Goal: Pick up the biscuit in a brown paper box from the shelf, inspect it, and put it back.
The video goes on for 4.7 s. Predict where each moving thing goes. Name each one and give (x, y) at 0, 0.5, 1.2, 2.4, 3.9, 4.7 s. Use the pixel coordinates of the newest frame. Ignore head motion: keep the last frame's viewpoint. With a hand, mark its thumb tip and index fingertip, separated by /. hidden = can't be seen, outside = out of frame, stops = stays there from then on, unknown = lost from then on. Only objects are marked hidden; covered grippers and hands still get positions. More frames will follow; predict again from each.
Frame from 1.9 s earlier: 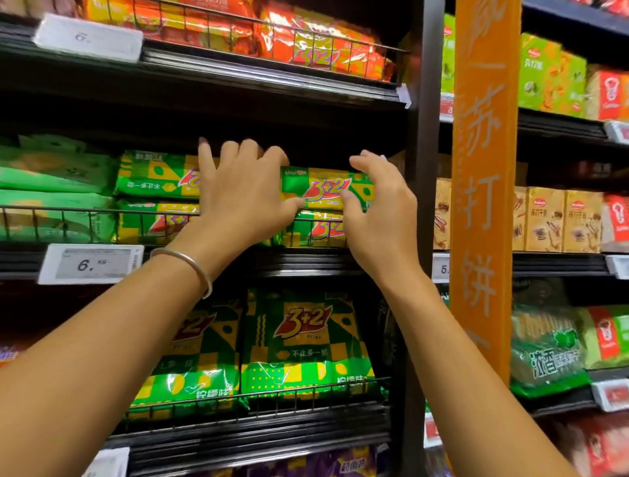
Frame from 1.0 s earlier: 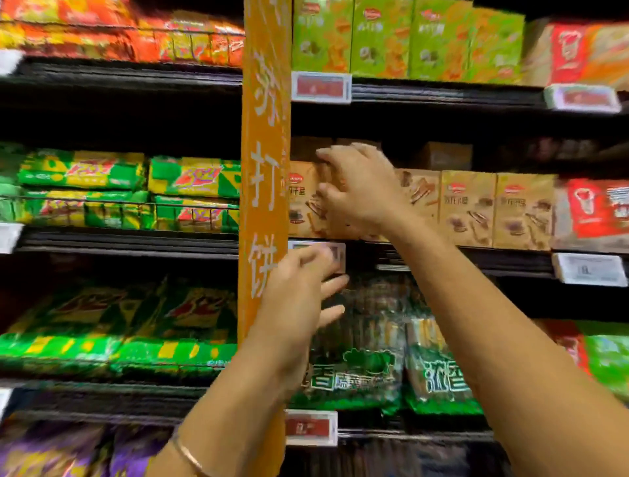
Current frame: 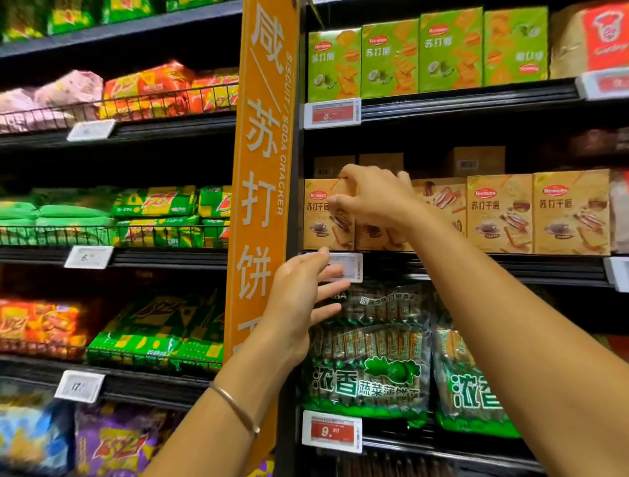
brown paper biscuit box: (328, 213) (346, 197) outside outside outside outside
left hand: (324, 247)/(329, 253) (322, 246)/(331, 251) outside outside outside outside
right hand: (326, 195)/(340, 179) (333, 169)/(362, 144) outside/(389, 469) outside outside outside

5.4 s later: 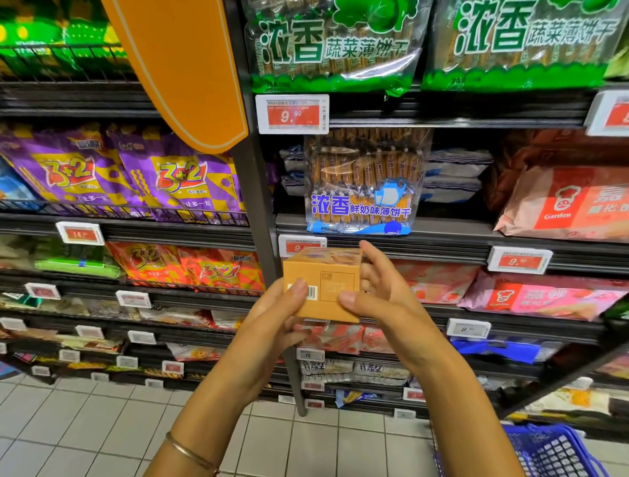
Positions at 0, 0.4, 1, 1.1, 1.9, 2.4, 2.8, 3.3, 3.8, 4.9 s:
brown paper biscuit box: (322, 284) (324, 295) (317, 295) (314, 298) (309, 319) (317, 317) (357, 291) (349, 291) (350, 292) (323, 300)
left hand: (307, 285)/(321, 279) (295, 279)/(325, 293) (321, 314)/(311, 277) (315, 301)/(309, 274) (273, 281)/(319, 281) (304, 291)/(312, 276) (328, 313)/(320, 270) (320, 297)/(322, 274) (325, 308)/(321, 268) (296, 290)/(365, 329)
right hand: (339, 304)/(354, 241) (328, 341)/(348, 233) (334, 315)/(335, 260) (332, 313)/(331, 261) (337, 301)/(325, 266) (319, 306)/(334, 256) (369, 275)/(332, 281) (374, 273)/(338, 274) (377, 275)/(357, 257) (358, 272)/(336, 274)

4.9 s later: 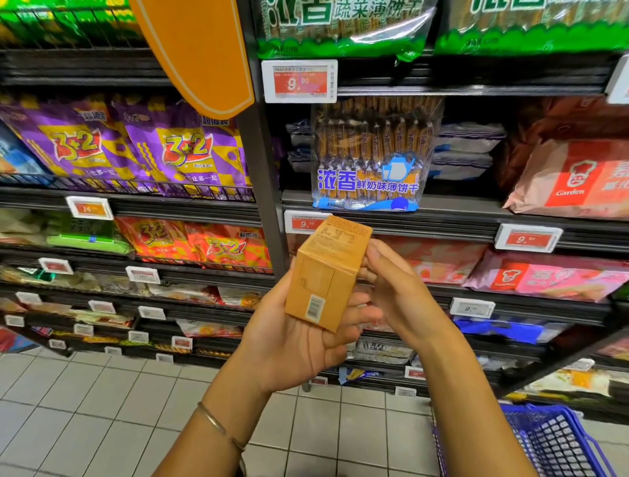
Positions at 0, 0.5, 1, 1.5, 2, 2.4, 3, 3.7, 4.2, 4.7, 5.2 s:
brown paper biscuit box: (328, 272) (330, 276) (349, 269) (343, 284) (328, 271) (318, 259) (316, 263) (315, 262) (334, 254) (376, 258) (371, 250)
left hand: (302, 262)/(369, 300) (333, 302)/(310, 256) (329, 303)/(314, 254) (318, 294)/(299, 255) (277, 273)/(301, 255) (288, 272)/(280, 248) (264, 267)/(307, 262) (261, 261)/(295, 253) (298, 273)/(292, 253) (362, 310)/(338, 248) (351, 292)/(333, 248)
right hand: (364, 243)/(342, 248) (343, 282)/(338, 246) (375, 258)/(337, 250) (361, 258)/(330, 266) (369, 249)/(342, 254) (361, 242)/(343, 233) (365, 237)/(347, 224) (360, 248)/(349, 228) (387, 232)/(363, 235) (410, 239)/(374, 223) (425, 229)/(396, 207)

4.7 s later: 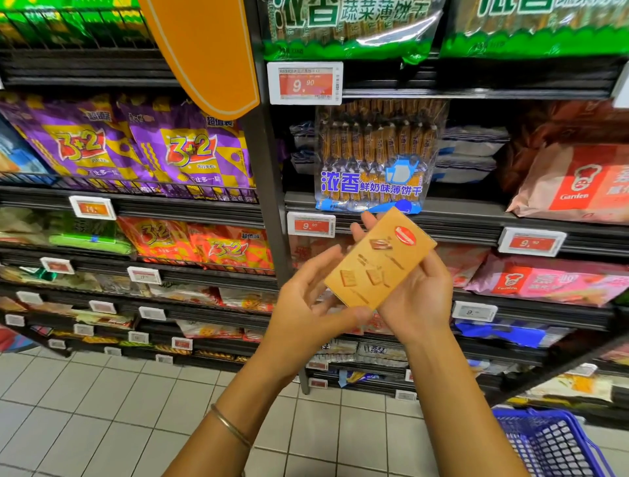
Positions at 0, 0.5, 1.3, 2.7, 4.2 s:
brown paper biscuit box: (379, 261) (372, 253) (374, 260) outside outside
left hand: (365, 312)/(341, 250) (354, 294)/(336, 250) (339, 262)/(368, 279) unknown
right hand: (413, 242)/(377, 225) (428, 231)/(400, 209) (392, 201)/(382, 219) unknown

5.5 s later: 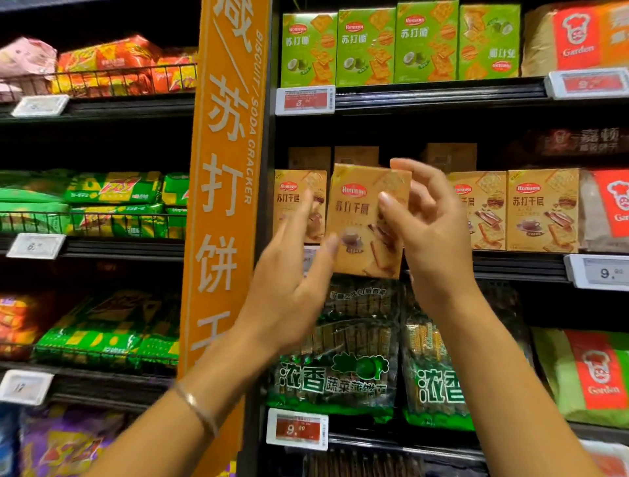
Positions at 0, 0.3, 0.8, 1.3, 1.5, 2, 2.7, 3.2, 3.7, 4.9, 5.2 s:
brown paper biscuit box: (368, 221) (335, 343) outside outside outside outside outside outside outside outside outside
left hand: (339, 236)/(314, 186) (322, 350)/(323, 318) outside outside outside outside outside outside outside outside outside
right hand: (380, 198)/(391, 169) (377, 316)/(366, 284) outside outside outside outside outside outside outside outside outside

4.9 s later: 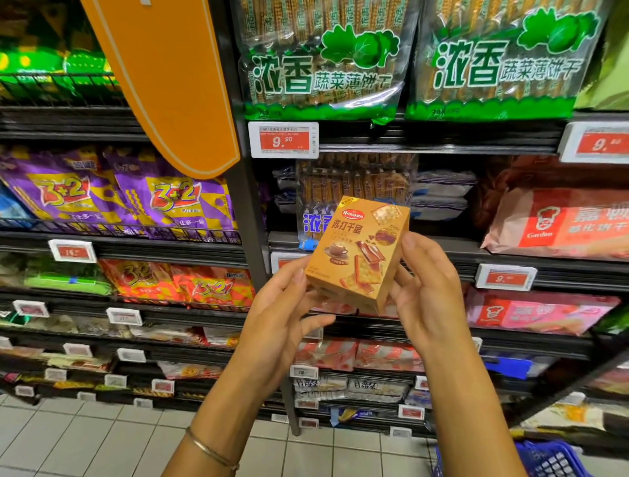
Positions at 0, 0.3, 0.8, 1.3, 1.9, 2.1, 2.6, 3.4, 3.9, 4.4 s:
brown paper biscuit box: (358, 253) (357, 252) (359, 248) (356, 252) (353, 248) (352, 249) (363, 260) (324, 289) (331, 285) (336, 285)
left hand: (304, 269)/(324, 258) (301, 266)/(326, 256) (306, 271)/(322, 248) (306, 275)/(329, 262) (289, 280)/(292, 244) (302, 287)/(287, 239) (310, 294)/(298, 246) (296, 281)/(327, 273) (304, 284)/(326, 275) (320, 310)/(300, 267)
right hand: (405, 240)/(396, 235) (412, 236)/(404, 226) (421, 239)/(409, 211) (431, 242)/(414, 210) (427, 247)/(399, 218) (425, 247)/(401, 218) (428, 248)/(398, 227) (356, 260)/(350, 227) (346, 262)/(339, 236) (350, 303)/(345, 262)

